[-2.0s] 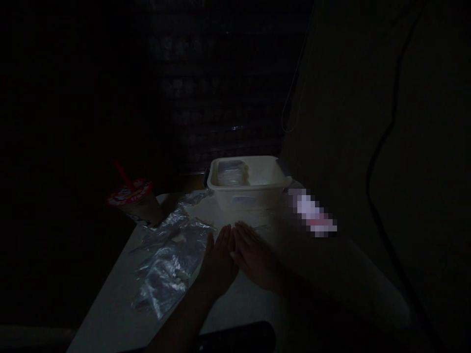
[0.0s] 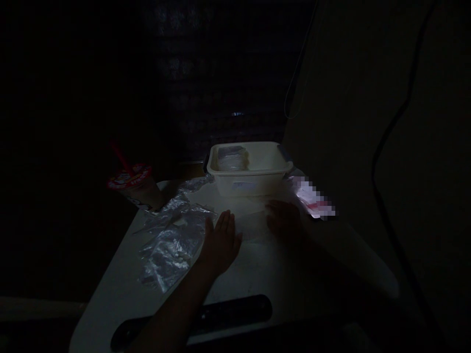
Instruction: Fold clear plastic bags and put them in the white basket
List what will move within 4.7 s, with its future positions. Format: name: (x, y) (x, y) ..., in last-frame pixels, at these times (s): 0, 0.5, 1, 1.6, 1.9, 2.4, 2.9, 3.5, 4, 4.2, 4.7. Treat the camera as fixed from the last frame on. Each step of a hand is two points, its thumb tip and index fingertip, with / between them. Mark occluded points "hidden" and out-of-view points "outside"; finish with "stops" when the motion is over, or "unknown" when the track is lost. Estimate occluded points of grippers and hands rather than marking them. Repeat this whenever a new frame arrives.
small folded clear plastic bag: (251, 227) (245, 225) (234, 224) (240, 225) (239, 219) (242, 226) (244, 227) (236, 230) stops
left hand: (239, 234)/(235, 216) (239, 230)/(237, 212) (231, 219)/(233, 225) (231, 217)/(235, 221) (230, 217)/(236, 218) (229, 222)/(234, 218) (229, 224)/(235, 211) (237, 239)/(238, 220) stops
right hand: (268, 216)/(264, 208) (253, 211)/(255, 213) (244, 197)/(242, 190) (242, 218)/(246, 224) (243, 217)/(249, 223) (248, 219)/(245, 222) (259, 211)/(250, 212) (236, 244)/(234, 220) (235, 246)/(235, 221) unknown

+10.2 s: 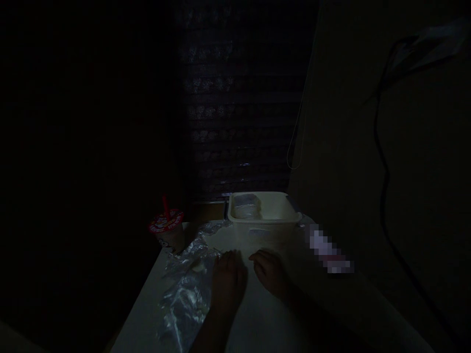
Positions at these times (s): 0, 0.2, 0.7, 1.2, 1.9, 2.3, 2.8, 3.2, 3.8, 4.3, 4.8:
large crinkled clear plastic bag: (190, 296) (186, 292) (217, 277) (236, 275) (246, 280) (261, 311) (265, 317) (261, 310) (265, 313) (273, 323) (269, 322)
left hand: (238, 268)/(240, 253) (225, 262)/(225, 253) (220, 259)/(224, 254) (233, 250)/(236, 247) (239, 279)/(242, 257) (240, 307)/(246, 285) outside/(258, 326) (249, 349)/(249, 312) outside/(256, 321) outside/(263, 327) outside/(256, 322)
right hand: (258, 262)/(248, 261) (258, 264)/(248, 262) (260, 261)/(250, 259) (252, 257)/(251, 261) (266, 263)/(261, 266) (292, 281)/(279, 281) (303, 316)/(285, 298) (289, 320)/(279, 309) (296, 308)/(287, 312) (309, 301)/(296, 287) (298, 316)/(287, 305)

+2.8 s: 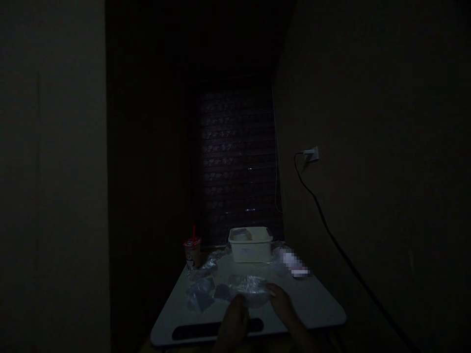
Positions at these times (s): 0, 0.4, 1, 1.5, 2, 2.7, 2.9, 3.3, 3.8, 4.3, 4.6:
left hand: (243, 311)/(245, 296) (240, 310)/(241, 294) (248, 310)/(245, 300) (255, 318)/(248, 298) (256, 323)/(245, 298) (256, 322)/(245, 299) (256, 320)/(245, 299) (247, 310)/(243, 300) (246, 312)/(250, 306) (246, 314)/(253, 308) (246, 314)/(250, 301)
right hand: (272, 293)/(262, 284) (265, 298)/(260, 294) (270, 293)/(266, 298) (278, 288)/(272, 283) (271, 297)/(266, 294) (266, 296)/(263, 296) (265, 298)/(263, 299) (278, 286)/(274, 289) (276, 294)/(269, 289) (262, 303)/(260, 301) (262, 289)/(259, 294)

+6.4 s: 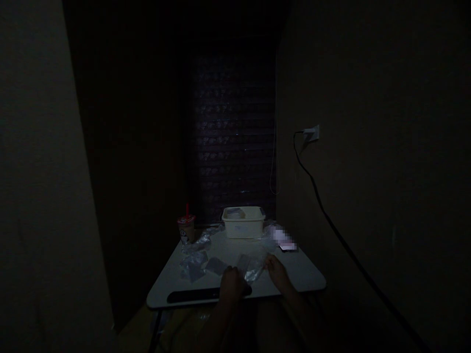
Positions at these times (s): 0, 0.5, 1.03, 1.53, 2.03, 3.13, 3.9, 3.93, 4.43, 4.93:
large crinkled clear plastic bag: (250, 268) (243, 267) (247, 273) (246, 274) (250, 273) (246, 274) (247, 274) (247, 274) (243, 275) (244, 276)
left hand: (243, 279)/(239, 278) (224, 269)/(221, 267) (227, 282)/(232, 279) (242, 287)/(232, 278) (244, 287)/(247, 278) (243, 295)/(239, 280) (246, 299)/(242, 285) (247, 298)/(242, 285) (250, 299)/(248, 291) (239, 269)/(237, 268)
right hand: (268, 261)/(264, 265) (268, 261)/(265, 264) (269, 260)/(266, 262) (254, 284)/(252, 275) (275, 268)/(270, 262) (260, 279)/(257, 271) (266, 262)/(263, 261) (267, 262)/(263, 262) (253, 265)/(250, 260) (255, 269)/(249, 263)

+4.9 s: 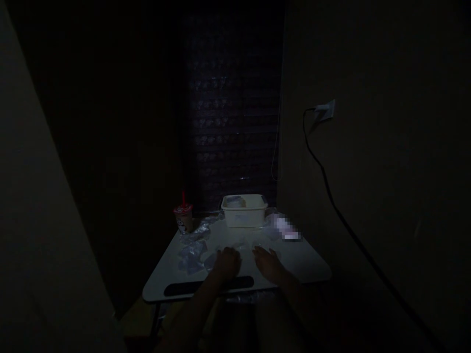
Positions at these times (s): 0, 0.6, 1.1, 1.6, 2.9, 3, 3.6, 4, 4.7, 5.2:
left hand: (241, 260)/(238, 258) (246, 261)/(243, 251) (247, 261)/(243, 251) (239, 242)/(240, 235) (242, 243)/(241, 234) (242, 243)/(241, 234) (242, 243)/(241, 233) (242, 243)/(241, 233) (243, 243)/(244, 238) (242, 240)/(243, 234)
right hand: (257, 260)/(251, 253) (251, 255)/(241, 251) (247, 239)/(241, 237) (244, 237)/(242, 236) (246, 230)/(245, 227) (246, 229)/(245, 227) (248, 228)/(248, 225) stops

